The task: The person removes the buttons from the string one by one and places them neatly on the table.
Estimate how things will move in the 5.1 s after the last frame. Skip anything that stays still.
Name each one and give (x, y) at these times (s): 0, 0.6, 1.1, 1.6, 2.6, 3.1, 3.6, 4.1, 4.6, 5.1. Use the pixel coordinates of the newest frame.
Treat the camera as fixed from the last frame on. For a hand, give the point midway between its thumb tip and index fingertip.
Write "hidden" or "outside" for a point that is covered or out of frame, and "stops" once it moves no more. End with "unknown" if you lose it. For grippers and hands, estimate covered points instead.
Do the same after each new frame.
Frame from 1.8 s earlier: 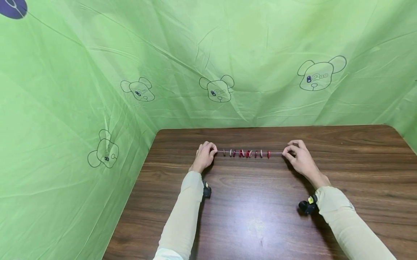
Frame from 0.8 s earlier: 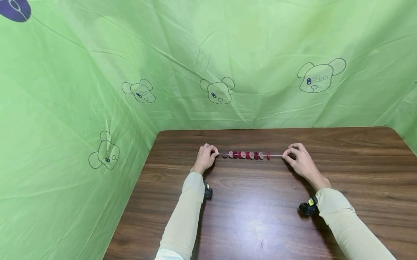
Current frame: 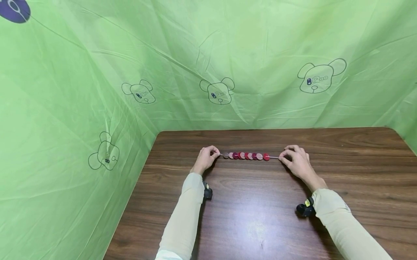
red button: (267, 157) (266, 157) (266, 157) (264, 158) (264, 156) (265, 156) (267, 155) (270, 154) (273, 154) (276, 153)
right hand: (281, 159) (281, 159) (282, 160) (277, 158) (264, 158) (264, 158) (267, 157) (270, 156) (273, 156) (276, 155)

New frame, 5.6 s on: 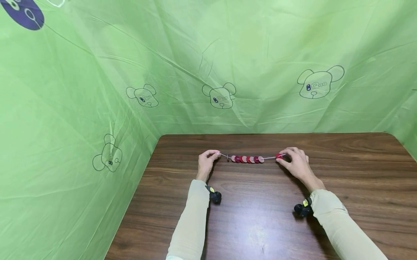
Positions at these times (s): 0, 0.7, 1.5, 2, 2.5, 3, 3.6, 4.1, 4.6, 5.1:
red button: (279, 156) (283, 155) (286, 155) (286, 155) (288, 154) (283, 153) (275, 153) (267, 155) (260, 158) (255, 162)
right hand: (279, 158) (283, 157) (286, 157) (287, 157) (289, 156) (284, 155) (275, 155) (266, 158) (260, 160) (254, 165)

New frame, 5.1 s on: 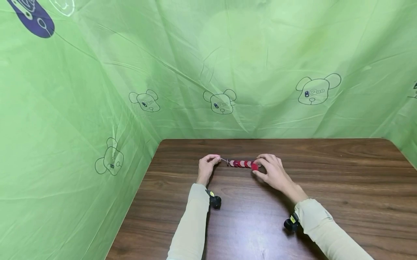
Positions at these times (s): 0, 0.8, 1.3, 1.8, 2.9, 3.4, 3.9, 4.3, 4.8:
red button: (255, 167) (246, 174) (243, 179) (241, 182) stops
right hand: (254, 169) (245, 176) (242, 182) (241, 184) (239, 185) (239, 181) (242, 175) (247, 170) (253, 168)

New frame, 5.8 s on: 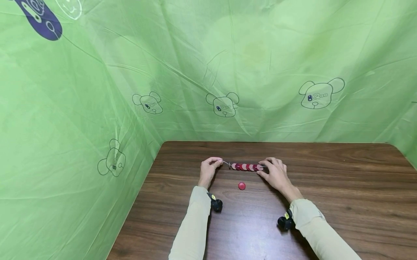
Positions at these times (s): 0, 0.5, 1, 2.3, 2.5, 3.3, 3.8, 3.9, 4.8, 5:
pale pink button: (261, 168) (260, 167) (260, 167) (267, 167) (268, 167) (270, 167) (273, 167) (274, 166) (277, 166) (278, 165)
right hand: (258, 168) (258, 169) (259, 169) (266, 168) (266, 168) (269, 168) (272, 168) (272, 168) (277, 167) (278, 167)

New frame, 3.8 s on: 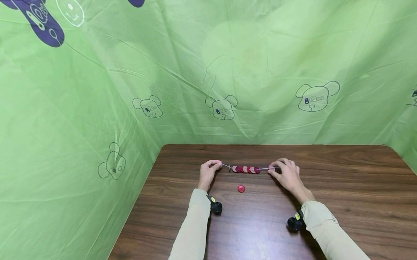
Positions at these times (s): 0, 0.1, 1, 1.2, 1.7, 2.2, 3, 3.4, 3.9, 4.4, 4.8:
pale pink button: (272, 168) (272, 168) (276, 167) (277, 167) (279, 167) (281, 167) (284, 167) (285, 166) (287, 166) (288, 166) (285, 166)
right hand: (271, 169) (271, 169) (275, 169) (276, 169) (279, 168) (280, 168) (284, 167) stops

